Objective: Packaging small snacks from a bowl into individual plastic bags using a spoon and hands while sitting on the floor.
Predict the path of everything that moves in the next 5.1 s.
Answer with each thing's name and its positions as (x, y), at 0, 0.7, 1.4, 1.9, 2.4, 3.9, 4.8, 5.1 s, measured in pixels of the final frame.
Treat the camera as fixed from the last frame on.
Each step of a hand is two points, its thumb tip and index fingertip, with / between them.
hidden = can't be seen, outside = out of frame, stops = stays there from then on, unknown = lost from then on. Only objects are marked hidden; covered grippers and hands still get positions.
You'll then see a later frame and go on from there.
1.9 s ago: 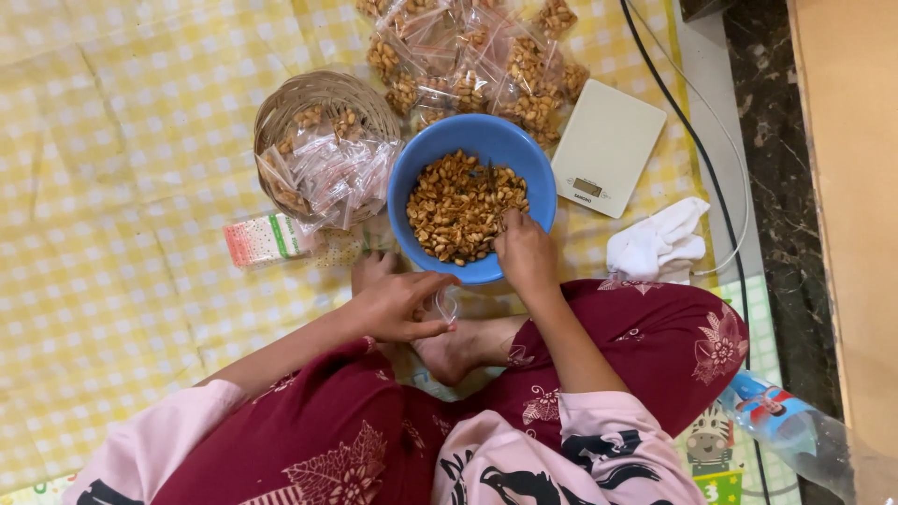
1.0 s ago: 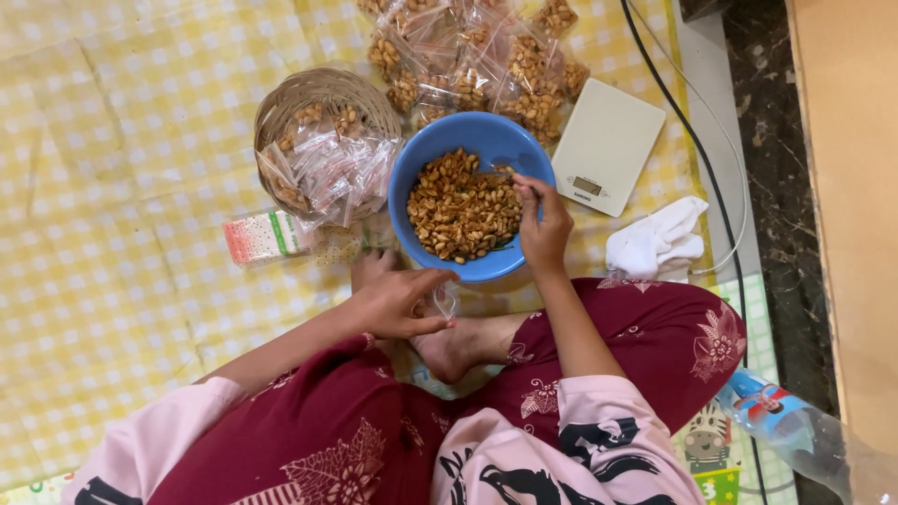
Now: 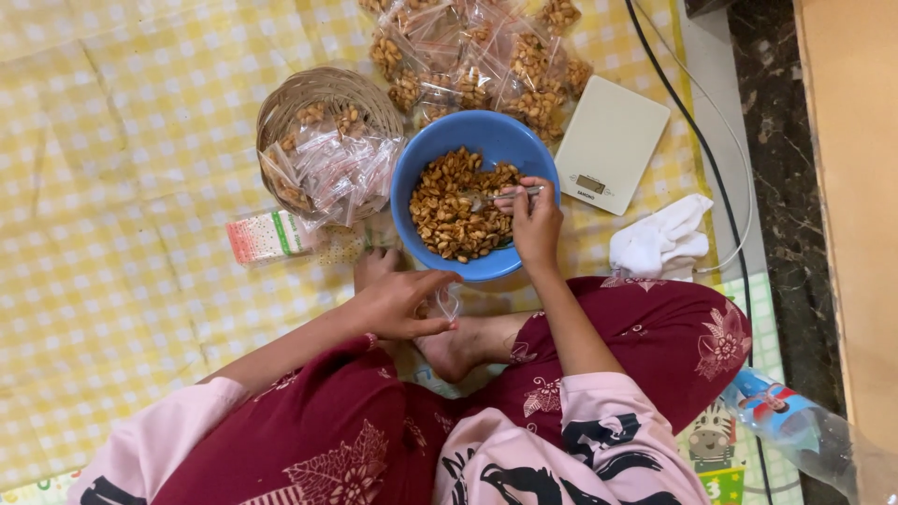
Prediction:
metal spoon: (498, 196) (488, 192) (492, 200) (483, 202) (478, 205) (475, 248) (515, 229) (522, 238)
small clear plastic bag: (445, 303) (443, 304) (445, 303) (445, 303) (444, 304) (433, 248) (432, 240) (434, 239)
left hand: (443, 325)/(454, 279) (442, 326)/(454, 280) (442, 327)/(455, 281) (443, 326)/(454, 280) (444, 328)/(454, 281) (447, 260)/(440, 207) (446, 255)/(435, 198) (446, 256)/(436, 197)
right hand: (522, 189)/(521, 182) (507, 190)/(507, 182) (513, 187)/(513, 179) (503, 193)/(504, 182) (489, 200)/(491, 187) (500, 244)/(507, 226) (539, 221)/(529, 212) (529, 246)/(524, 242)

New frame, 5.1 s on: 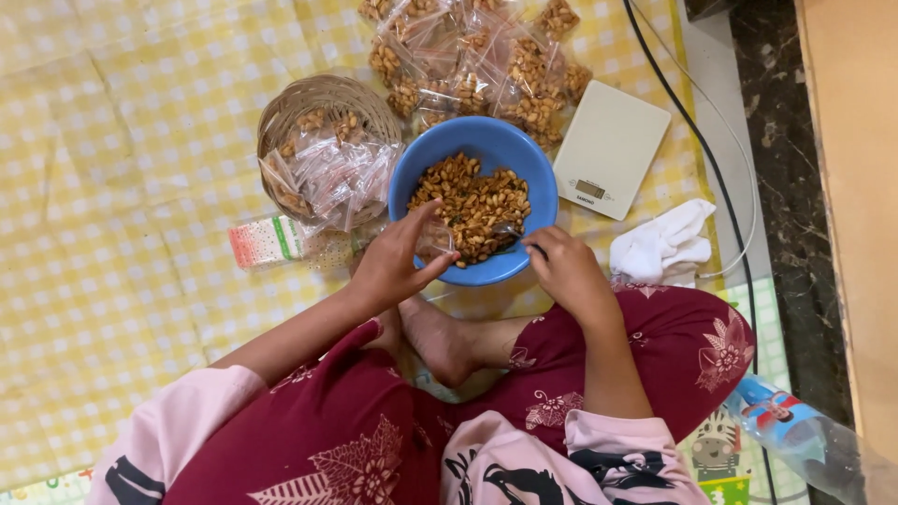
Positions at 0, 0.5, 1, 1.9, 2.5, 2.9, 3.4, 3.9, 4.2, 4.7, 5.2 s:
metal spoon: (522, 238) (548, 253) stops
small clear plastic bag: (436, 241) (454, 256) (460, 258) (446, 246) (485, 242) (635, 172) (616, 151) stops
white cloth: (661, 247) (661, 247) (661, 247) (661, 247) (661, 247) (661, 247) (661, 247) (665, 254) (666, 253) (657, 253) (641, 249)
left hand: (449, 258)/(438, 199) (459, 273)/(460, 215) (462, 279)/(466, 227) (445, 258)/(445, 204) (466, 280)/(463, 227) (425, 305)/(413, 304) stops
right hand: (531, 248)/(526, 244) (479, 257)/(481, 238) (483, 232)/(484, 221) (484, 241)/(474, 224) (514, 246)/(510, 240) (659, 176)/(659, 166) (609, 184)/(610, 175) (656, 232)/(660, 238) (689, 249)/(697, 226) (657, 259)/(663, 255) (636, 237)/(642, 231)

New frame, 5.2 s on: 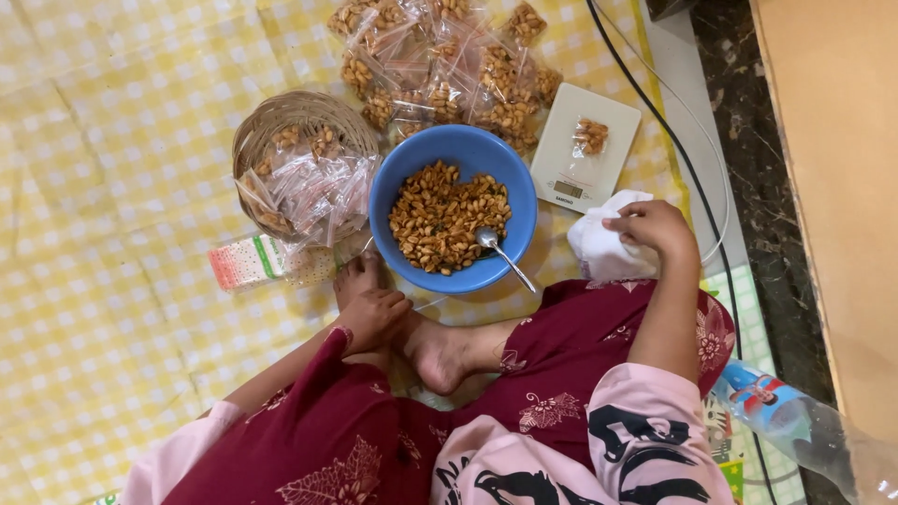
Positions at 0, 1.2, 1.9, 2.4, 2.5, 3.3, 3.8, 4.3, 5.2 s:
metal spoon: (504, 255) (504, 255) (504, 255) (504, 255) (504, 255) (504, 255) (484, 253) (487, 232) (448, 250)
small clear plastic bag: (588, 143) (588, 143) (588, 143) (589, 143) (593, 139) (420, 294) (417, 300) (424, 312) (425, 321)
white cloth: (612, 240) (603, 258) stops
left hand: (405, 313)/(400, 311) (405, 313)/(399, 313) (410, 309)/(402, 309) (416, 306)/(401, 306) (412, 307)/(405, 306) (420, 309)/(421, 259) (428, 316)/(416, 276) (430, 334)/(420, 296) (426, 343)/(419, 308)
right hand: (611, 227)/(617, 221) (613, 239)/(636, 229) (592, 202)/(596, 181) (597, 175)/(596, 170) (606, 163)/(605, 160) (435, 294)/(420, 289) (472, 270)/(482, 259) (511, 254)/(503, 239) (457, 250)/(457, 252)

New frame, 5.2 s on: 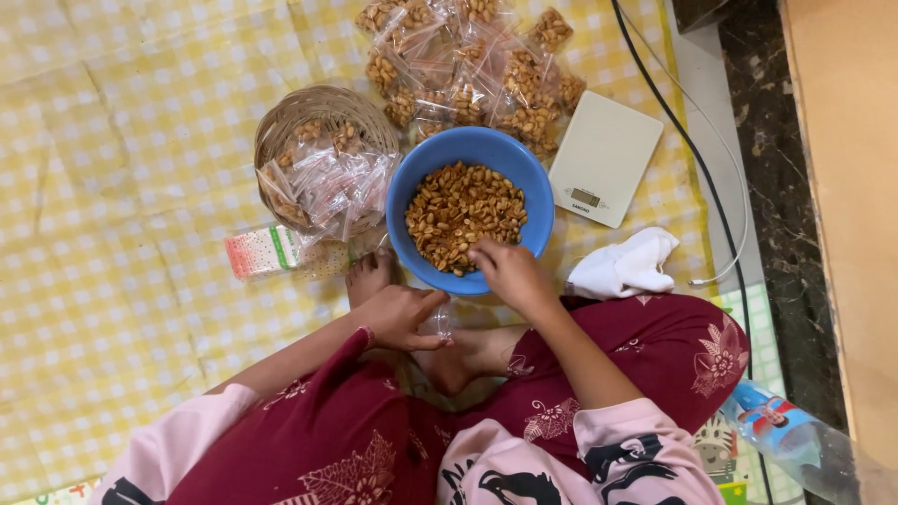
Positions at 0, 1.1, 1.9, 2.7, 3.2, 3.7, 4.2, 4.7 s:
metal spoon: (477, 252) (500, 211) (496, 210) (480, 209) (478, 230) (499, 196) (495, 210) (476, 241)
right hand: (475, 252)/(474, 254) (503, 221)/(513, 229) (499, 212)/(512, 224) (491, 211)/(501, 226) (481, 236)/(493, 241) (508, 211)/(504, 197) (511, 228)/(507, 221) (487, 245)/(485, 245)

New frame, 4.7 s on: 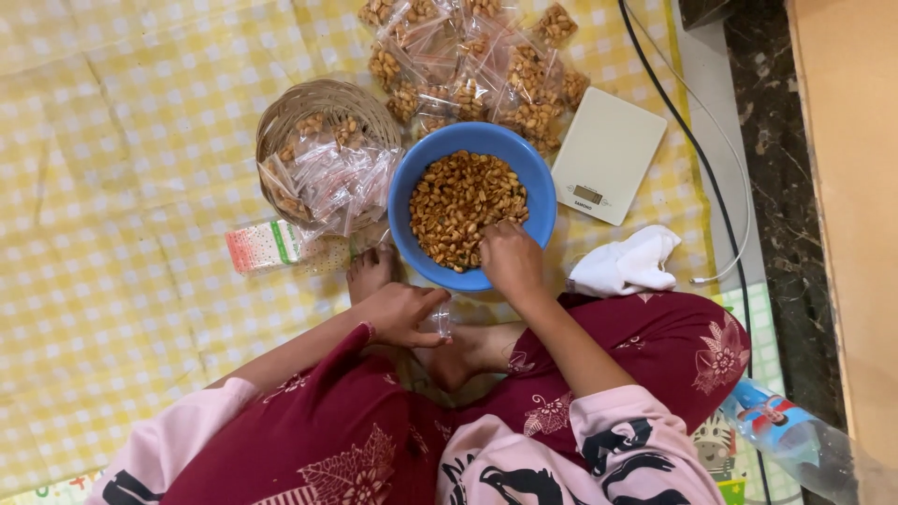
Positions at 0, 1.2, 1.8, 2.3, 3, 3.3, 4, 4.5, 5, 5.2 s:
metal spoon: (480, 236) (487, 215) (498, 237) (508, 241) stops
roasted peanut: hidden hidden hidden hidden hidden (471, 230) (542, 426) hidden hidden hidden
right hand: (490, 241)/(488, 240) (507, 227)/(500, 223) (513, 243)/(517, 240) (467, 223)/(462, 220) (472, 227)/(472, 226) (475, 237)/(477, 227) (549, 422)/(545, 403) outside outside (509, 343)/(526, 343)

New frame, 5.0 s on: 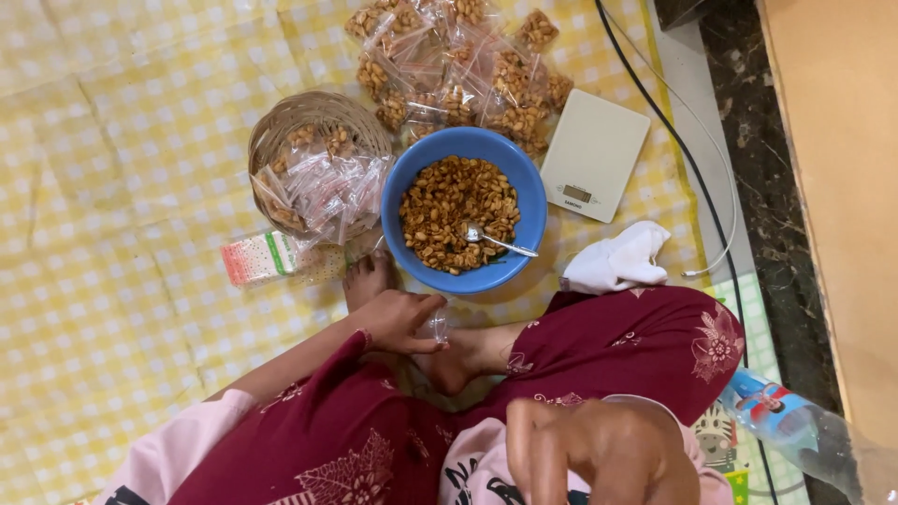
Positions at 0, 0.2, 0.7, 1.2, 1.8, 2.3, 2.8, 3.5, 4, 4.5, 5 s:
metal spoon: (500, 243) (500, 243) (487, 231) (515, 222) (504, 216) (501, 218) (515, 219) stops
right hand: outside (501, 345)/(518, 344) (509, 245)/(502, 238) (525, 243)/(523, 230) (517, 237)/(512, 224) (500, 223)/(494, 216) (478, 218)/(475, 223) (475, 217)/(481, 224) (493, 261)/(490, 260) outside (562, 260)/(560, 242)

